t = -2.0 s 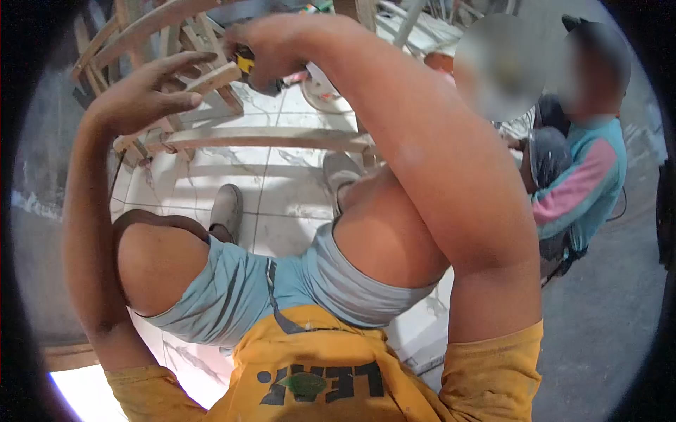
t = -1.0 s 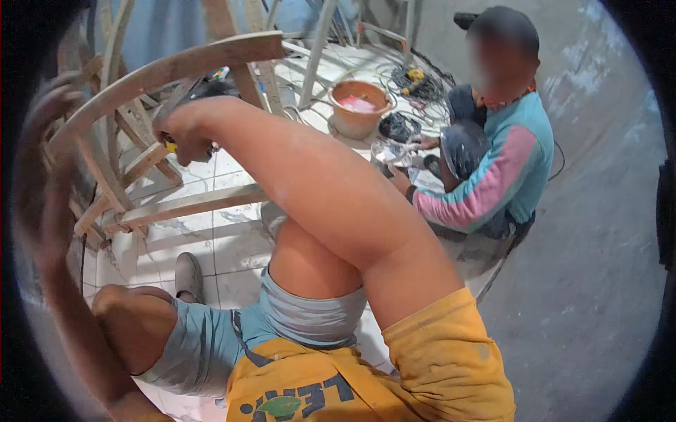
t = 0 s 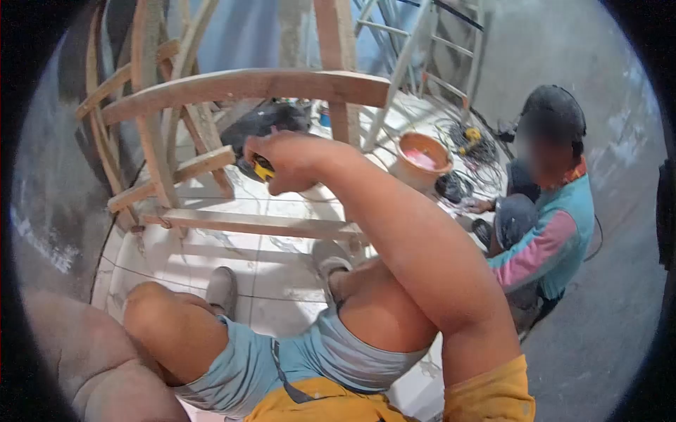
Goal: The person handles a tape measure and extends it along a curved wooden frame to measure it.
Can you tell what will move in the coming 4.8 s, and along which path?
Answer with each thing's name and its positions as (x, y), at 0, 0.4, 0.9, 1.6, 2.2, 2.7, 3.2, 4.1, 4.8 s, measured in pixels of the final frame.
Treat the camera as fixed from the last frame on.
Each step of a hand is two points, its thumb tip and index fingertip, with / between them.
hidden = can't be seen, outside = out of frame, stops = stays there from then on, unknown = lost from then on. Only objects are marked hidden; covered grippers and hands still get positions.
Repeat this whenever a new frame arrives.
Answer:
yellow and black tape measure: (262, 167) (265, 166) (265, 169) (263, 171) hidden hidden hidden (251, 137) (244, 139)
right hand: (275, 188)/(255, 159) (277, 187)/(258, 159) (277, 193)/(258, 162) (276, 190)/(256, 163) (228, 176)/(203, 145) (214, 150)/(197, 123) (201, 123)/(189, 109) (260, 154)/(240, 107) (243, 166)/(236, 99)

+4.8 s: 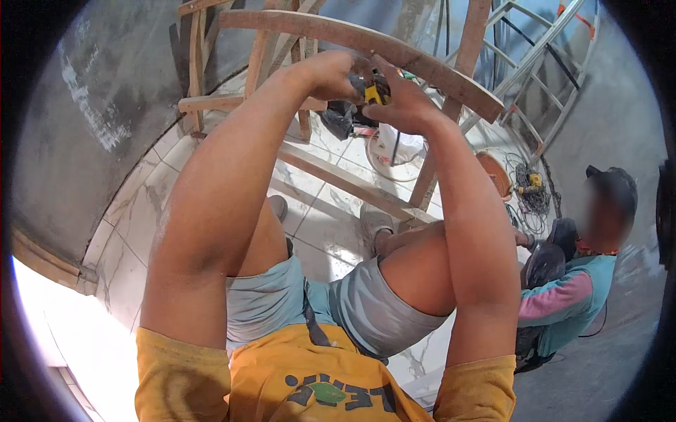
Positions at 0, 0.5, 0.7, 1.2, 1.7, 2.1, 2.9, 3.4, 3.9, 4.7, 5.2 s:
yellow and black tape measure: (375, 93) (396, 97) (410, 113) (401, 80) (340, 63) (292, 56) (307, 84) (305, 81) (306, 84) (378, 87) (499, 132)
left hand: (354, 101)/(367, 76) (330, 56)/(317, 44) (264, 26)/(261, 24) (254, 38)/(218, 12) (291, 60)/(278, 20) (283, 65)/(274, 34) (283, 58)/(272, 50) (277, 66)/(268, 51) (276, 68)/(265, 55) (286, 71)/(281, 32) (274, 86)/(274, 56)
right hand: (367, 115)/(379, 58) (386, 113)/(385, 79) (402, 123)/(396, 93) (387, 90)/(393, 79) (327, 68)/(341, 63) (279, 61)/(306, 62) (277, 64)/(301, 70) (277, 60)/(288, 68) (275, 64)/(286, 74) (359, 77)/(370, 79) (497, 135)/(491, 125)

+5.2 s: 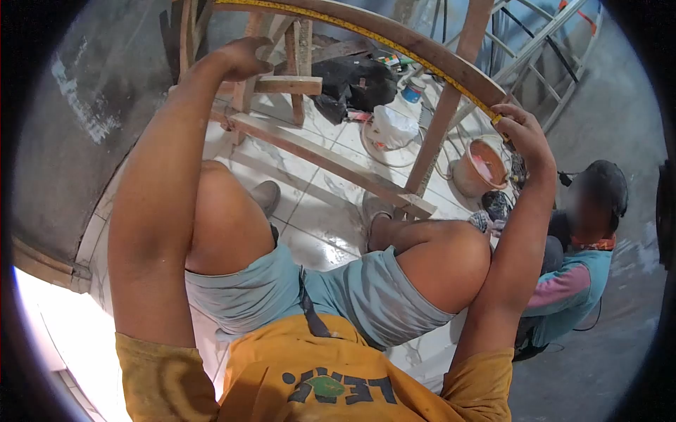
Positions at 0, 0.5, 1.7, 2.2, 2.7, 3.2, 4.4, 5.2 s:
yellow and black tape measure: (501, 119) (508, 115) (509, 109) (514, 112) (512, 113) stops
left hand: (267, 68)/(268, 38) (275, 72)/(276, 45) (270, 93)/(273, 64) (268, 95)/(269, 68) (274, 93)/(274, 67) (268, 92)/(270, 67) stops
right hand: (499, 122)/(493, 112) (508, 118)/(507, 111) (512, 111)/(513, 108) (514, 116)/(513, 112) (512, 116)/(512, 111) (509, 112)/(513, 111) stops

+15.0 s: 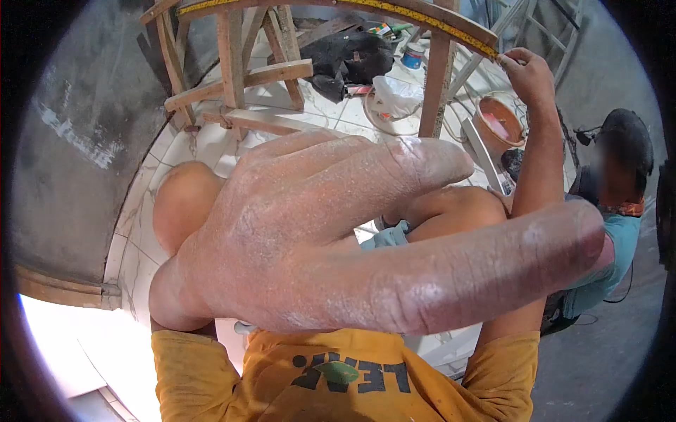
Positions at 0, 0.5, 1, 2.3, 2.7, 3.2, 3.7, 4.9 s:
left hand: (431, 259)/(466, 201) (423, 285)/(427, 163) (367, 330)/(395, 194) (346, 286)/(410, 149) (374, 262)/(419, 168) (368, 267)/(375, 196) (359, 241)/(355, 175) (399, 237)/(487, 166)

